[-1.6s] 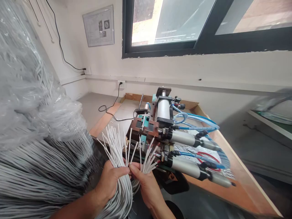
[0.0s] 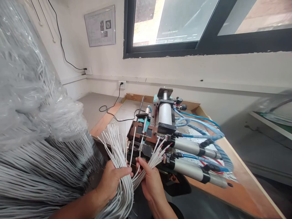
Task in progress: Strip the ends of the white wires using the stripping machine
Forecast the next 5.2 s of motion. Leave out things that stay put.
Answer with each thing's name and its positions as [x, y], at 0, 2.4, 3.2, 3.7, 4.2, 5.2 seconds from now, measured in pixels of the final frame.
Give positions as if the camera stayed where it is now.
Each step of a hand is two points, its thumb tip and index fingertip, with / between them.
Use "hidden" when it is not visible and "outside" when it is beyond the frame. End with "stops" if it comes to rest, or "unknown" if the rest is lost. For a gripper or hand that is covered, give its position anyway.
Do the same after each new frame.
large bundle of white wires: [122, 170] [119, 134] [125, 128] [121, 149] [121, 157] [122, 154]
left hand: [131, 169]/[129, 164] [129, 133]/[128, 130] [134, 127]/[132, 122] [129, 143]/[126, 138] [129, 150]/[126, 147] [130, 148]/[128, 147]

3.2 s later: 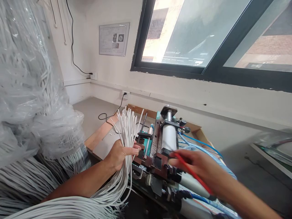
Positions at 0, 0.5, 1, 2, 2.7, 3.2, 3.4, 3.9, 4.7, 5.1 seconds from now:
large bundle of white wires: [128, 151] [121, 179] [120, 191] [121, 185] [119, 197] [121, 197] [121, 197] [114, 193] [122, 206] [116, 195]
small bunch of stripped white wires: hidden hidden hidden [142, 184] [142, 190] [142, 187] [142, 186] outside [149, 192] [143, 191]
left hand: [139, 152]/[137, 145] [132, 173]/[129, 165] [131, 183]/[127, 177] [131, 178]/[129, 175] [130, 188]/[128, 190] [130, 187]/[128, 188] [130, 187]/[129, 187] [129, 192]/[127, 188] [135, 202]/[136, 201] [127, 187]/[125, 187]

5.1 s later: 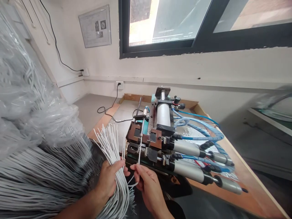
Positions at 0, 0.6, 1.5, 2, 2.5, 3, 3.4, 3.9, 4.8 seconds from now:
large bundle of white wires: [117, 167] [120, 171] [121, 170] [121, 169] [120, 170] [121, 172] [122, 173] [121, 170] [119, 171]
small bunch of stripped white wires: [139, 161] [139, 162] [143, 164] [152, 166] [152, 166] [151, 171] [144, 165] [151, 167] [149, 167]
left hand: [125, 160]/[124, 160] [130, 165]/[129, 165] [130, 164]/[130, 163] [129, 163]/[128, 160] [129, 165]/[128, 163] [130, 165]/[129, 164] [131, 167]/[132, 165] [129, 165]/[128, 164] [129, 166]/[126, 163]
right hand: [137, 164]/[131, 168] [131, 162]/[128, 164] [134, 159]/[129, 160] [140, 157]/[139, 163] [139, 157]/[137, 162] [138, 163]/[135, 164] [133, 161]/[130, 163] [138, 159]/[137, 164] [138, 161]/[134, 162]

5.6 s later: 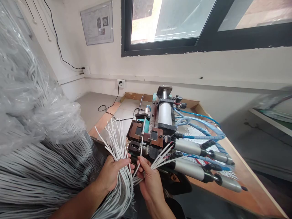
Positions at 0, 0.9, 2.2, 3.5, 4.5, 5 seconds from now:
large bundle of white wires: [122, 164] [121, 165] [121, 172] [114, 164] [115, 157] [118, 158]
small bunch of stripped white wires: [154, 165] [152, 159] [151, 167] [148, 195] [154, 174] [155, 171]
left hand: [131, 159]/[129, 156] [133, 161]/[130, 157] [133, 172]/[130, 170] [127, 160]/[126, 157] [125, 151]/[123, 149] [127, 152]/[125, 150]
right hand: [140, 157]/[139, 158] [139, 150]/[138, 158] [138, 160]/[135, 163] [134, 192]/[130, 199] [141, 167]/[137, 171] [142, 165]/[139, 170]

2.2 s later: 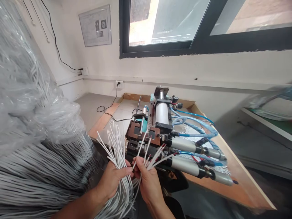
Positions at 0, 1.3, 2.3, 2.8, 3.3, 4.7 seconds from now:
large bundle of white wires: [121, 170] [114, 163] [115, 156] [118, 157] [117, 163] [116, 166]
small bunch of stripped white wires: [150, 165] [148, 191] [153, 172] [153, 168] [147, 187] hidden
left hand: [133, 170]/[130, 168] [126, 158]/[126, 156] [125, 150]/[122, 148] [126, 151]/[124, 149] [128, 159]/[126, 156] [129, 164]/[125, 163]
right hand: [137, 158]/[134, 161] [134, 189]/[130, 197] [141, 165]/[137, 169] [141, 163]/[138, 168] [133, 187]/[129, 194] unknown

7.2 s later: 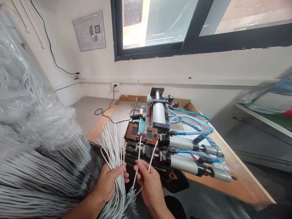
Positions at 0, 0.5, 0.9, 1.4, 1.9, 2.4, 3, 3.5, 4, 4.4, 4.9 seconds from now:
large bundle of white wires: [118, 172] [117, 170] [117, 166] [117, 166] [121, 176] [119, 176] [118, 175] [119, 178] [116, 173] [117, 169] [117, 163]
small bunch of stripped white wires: [149, 168] [144, 166] [148, 166] [150, 160] [148, 161] [149, 167] [148, 168] [145, 162] [150, 168] [140, 169] [150, 162]
left hand: [126, 165]/[125, 164] [126, 164]/[124, 165] [124, 159]/[125, 158] [124, 159]/[123, 157] [130, 174]/[129, 171] [128, 171]/[127, 170] [126, 169]/[126, 169] [129, 176]/[128, 175] [123, 165]/[123, 164] [125, 163]/[124, 159] [123, 156]/[124, 154]
right hand: [138, 161]/[136, 164] [132, 160]/[128, 161] [137, 159]/[136, 163] [137, 153]/[138, 159] [134, 155]/[131, 158] [137, 163]/[134, 164] [135, 163]/[132, 166] [133, 161]/[130, 163] [136, 162]/[136, 166] [126, 172]/[125, 174] [137, 154]/[136, 156]

